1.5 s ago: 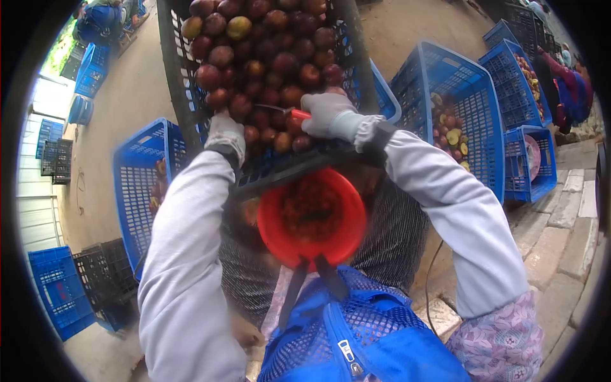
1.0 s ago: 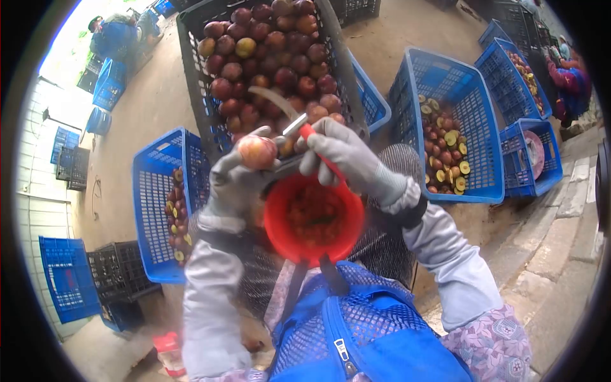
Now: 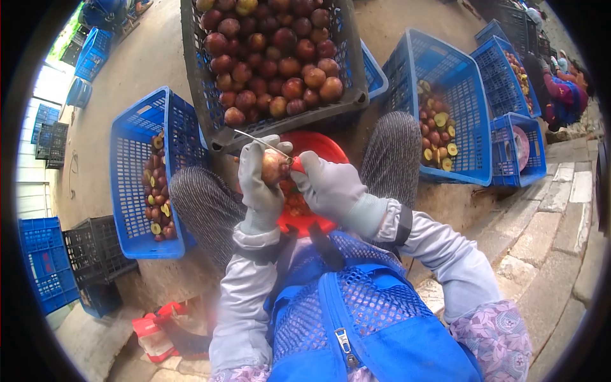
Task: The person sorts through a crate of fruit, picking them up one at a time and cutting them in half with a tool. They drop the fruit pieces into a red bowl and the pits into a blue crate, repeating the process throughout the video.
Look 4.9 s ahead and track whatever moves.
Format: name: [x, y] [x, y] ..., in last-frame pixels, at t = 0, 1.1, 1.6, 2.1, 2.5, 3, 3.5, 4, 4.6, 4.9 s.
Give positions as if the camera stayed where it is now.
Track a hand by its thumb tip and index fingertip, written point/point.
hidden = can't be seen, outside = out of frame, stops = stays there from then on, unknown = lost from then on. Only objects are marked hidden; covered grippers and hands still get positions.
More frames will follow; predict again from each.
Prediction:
red-handled curved knife: [291, 160] [296, 176] [300, 180] [299, 175] [301, 173] [303, 178] [300, 180] [335, 180] [285, 98] [285, 98]
red-yellow plum: [273, 166] [269, 167] [270, 172] [274, 166] [272, 165] [269, 172] [257, 177] [241, 173] hidden hidden
left hand: [253, 148]/[272, 140] [253, 168]/[270, 138] [265, 170]/[275, 143] [279, 168]/[287, 150] [276, 162]/[284, 145] [270, 174]/[281, 150] [277, 188]/[249, 160] [251, 184]/[232, 161] [230, 138]/[242, 129] [236, 135]/[239, 138]
right hand: [296, 175]/[305, 167] [297, 185]/[304, 194] [298, 194]/[303, 197] [300, 186]/[299, 189] [299, 178]/[302, 182] [299, 184]/[301, 185] [295, 188]/[310, 184] [330, 183]/[344, 184] [233, 123]/[246, 131] [230, 129]/[243, 136]

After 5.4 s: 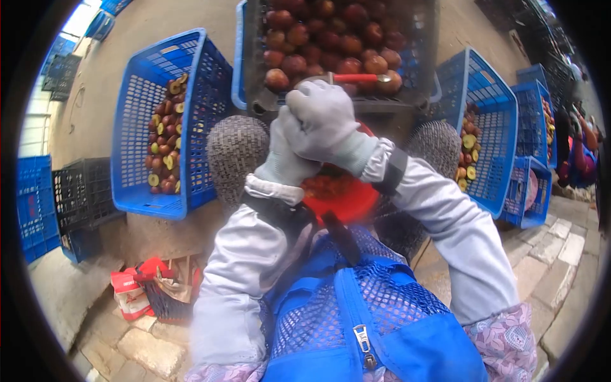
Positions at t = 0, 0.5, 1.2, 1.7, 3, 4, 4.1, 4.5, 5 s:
red-handled curved knife: [342, 77] [342, 77] [342, 77] [344, 76] [484, 91] [391, 142] [389, 143] [381, 140] [378, 160]
large red plum: hidden hidden hidden hidden [380, 45] [363, 139] [361, 143] [357, 138] [350, 141]
left hand: [327, 146]/[309, 108] [328, 140]/[324, 128] [126, 124]/[124, 110] [309, 7]/[315, 13] [378, 35]/[379, 34] [365, 140]/[362, 110] [368, 143]/[357, 111] [343, 134]/[355, 113] [320, 129]/[356, 117]
right hand: [286, 112]/[299, 113] [297, 120]/[297, 114] [463, 84]/[463, 80] [359, 87]/[362, 76] [486, 99]/[473, 99] [387, 158]/[400, 154] [384, 158]/[396, 157] [391, 144]/[376, 174] [384, 171]/[375, 177]

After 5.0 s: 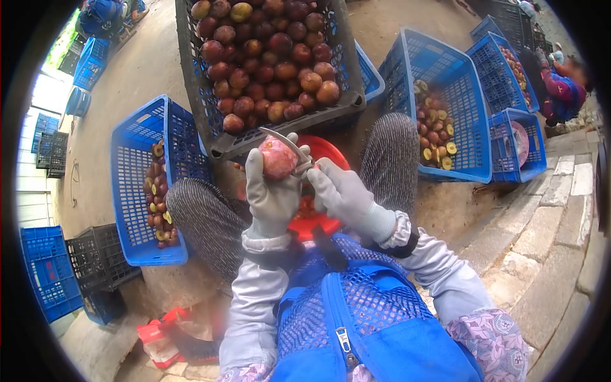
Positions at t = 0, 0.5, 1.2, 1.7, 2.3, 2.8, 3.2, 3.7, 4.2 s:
red-handled curved knife: [305, 164] [308, 167] [316, 168] [312, 162] [311, 171] [310, 169] [307, 172] [304, 65] [295, 91]
large red plum: [278, 157] [279, 158] [287, 151] [287, 145] [284, 159] [275, 162] [267, 166] [239, 150] hidden
left hand: [248, 155]/[279, 136] [252, 154]/[279, 135] [285, 155]/[291, 132] [290, 153]/[294, 138] [298, 166]/[288, 149] [294, 179]/[269, 147] [279, 184]/[257, 146] [217, 133]/[239, 122] [235, 136]/[239, 140]
right hand: [310, 171]/[310, 180] [308, 180]/[315, 181] [315, 179]/[317, 176] [310, 172]/[312, 170] [310, 179]/[311, 175] [311, 176]/[317, 175] [307, 181]/[319, 173] [300, 67]/[314, 70] [237, 127]/[248, 135]

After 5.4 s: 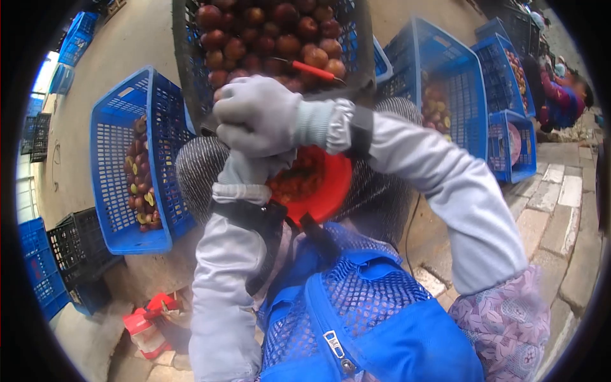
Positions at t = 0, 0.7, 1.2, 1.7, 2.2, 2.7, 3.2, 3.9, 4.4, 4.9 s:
red-handled curved knife: [305, 68] [305, 68] [285, 62] [413, 27] [440, 72] [318, 146] [315, 153] [358, 132] [320, 175] [324, 178]
orange-yellow plum: [275, 86] [275, 86] [275, 86] [274, 82] [270, 71] [283, 144] [288, 153] [277, 141] [287, 153] [296, 158]
left hand: [284, 143]/[277, 121] [133, 173]/[127, 156] [257, 91]/[259, 77] [279, 96]/[286, 81] [238, 52]/[285, 47] [256, 132]/[294, 118] [269, 133]/[283, 123] [246, 128]/[276, 112] [265, 144]/[282, 123] [270, 145]/[305, 131]
right hand: [224, 137]/[232, 126] [453, 74]/[439, 75] [296, 78]/[295, 60] [401, 11]/[376, 14] [442, 59]/[411, 51] [311, 157]/[312, 151] [307, 162]/[316, 155] [354, 135]/[335, 145] [316, 178]/[312, 193] [317, 183]/[317, 191]

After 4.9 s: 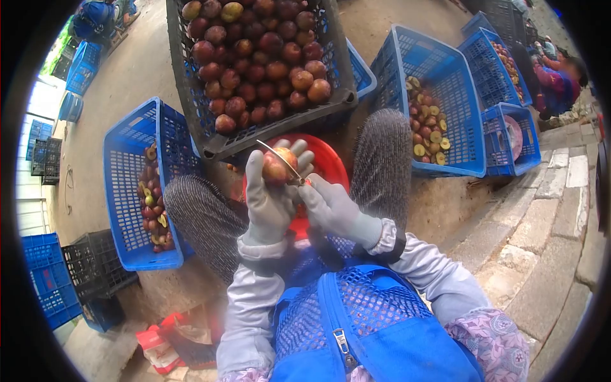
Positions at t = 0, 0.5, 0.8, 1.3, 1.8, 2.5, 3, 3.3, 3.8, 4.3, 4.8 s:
red-handled curved knife: [303, 180] [302, 181] [311, 178] [310, 179] [307, 186] [318, 68] [290, 88] stops
orange-yellow plum: [279, 166] [288, 165] [288, 168] [278, 170] [264, 177] [236, 155] hidden hidden hidden [258, 165] [281, 196]
left hand: [255, 157]/[288, 144] [281, 157]/[299, 147] [302, 170]/[297, 154] [293, 178]/[288, 148] [281, 189]/[260, 158] [216, 139]/[237, 130] [232, 142]/[242, 133] [255, 141]/[250, 142] [271, 157]/[266, 137] [241, 137]/[272, 138] [258, 163]/[296, 163]
right hand: [301, 188]/[304, 196] [308, 186]/[303, 198] [312, 182]/[308, 196] [311, 183]/[312, 190] [306, 192]/[311, 194] [311, 78]/[319, 87] [240, 131]/[248, 135] [239, 137]/[247, 140] [235, 166]/[237, 159] [291, 91]/[268, 111] [288, 118]/[272, 119]

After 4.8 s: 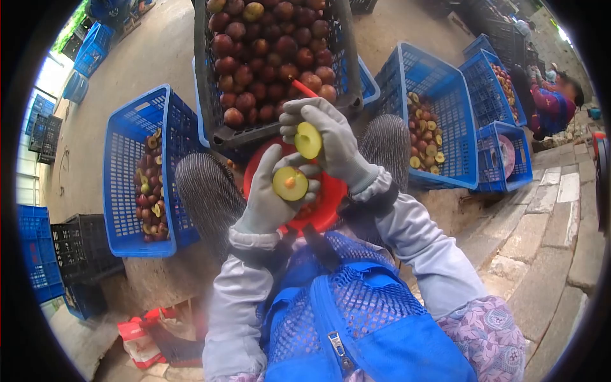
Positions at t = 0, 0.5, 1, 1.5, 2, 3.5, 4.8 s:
red-handled curved knife: [301, 87] [301, 87] [301, 87] [301, 87] [301, 87] [412, 78] [315, 146]
orange-yellow plum: [290, 181] [290, 172] [287, 185] [253, 159] [319, 148] hidden hidden
pinkish-red plum: hidden hidden hidden hidden hidden [313, 60] [295, 152]
left hand: [271, 148]/[307, 153] [282, 158]/[288, 150] [290, 167]/[302, 163] [229, 145]/[254, 140] [290, 116]/[327, 116] [304, 51]/[319, 64] [292, 146]/[294, 130]
right hand: [306, 108]/[291, 108] [297, 153]/[290, 139] [288, 158]/[279, 145] [292, 136]/[294, 124] [315, 166]/[309, 124] [411, 80]/[397, 82] [317, 155]/[314, 166]

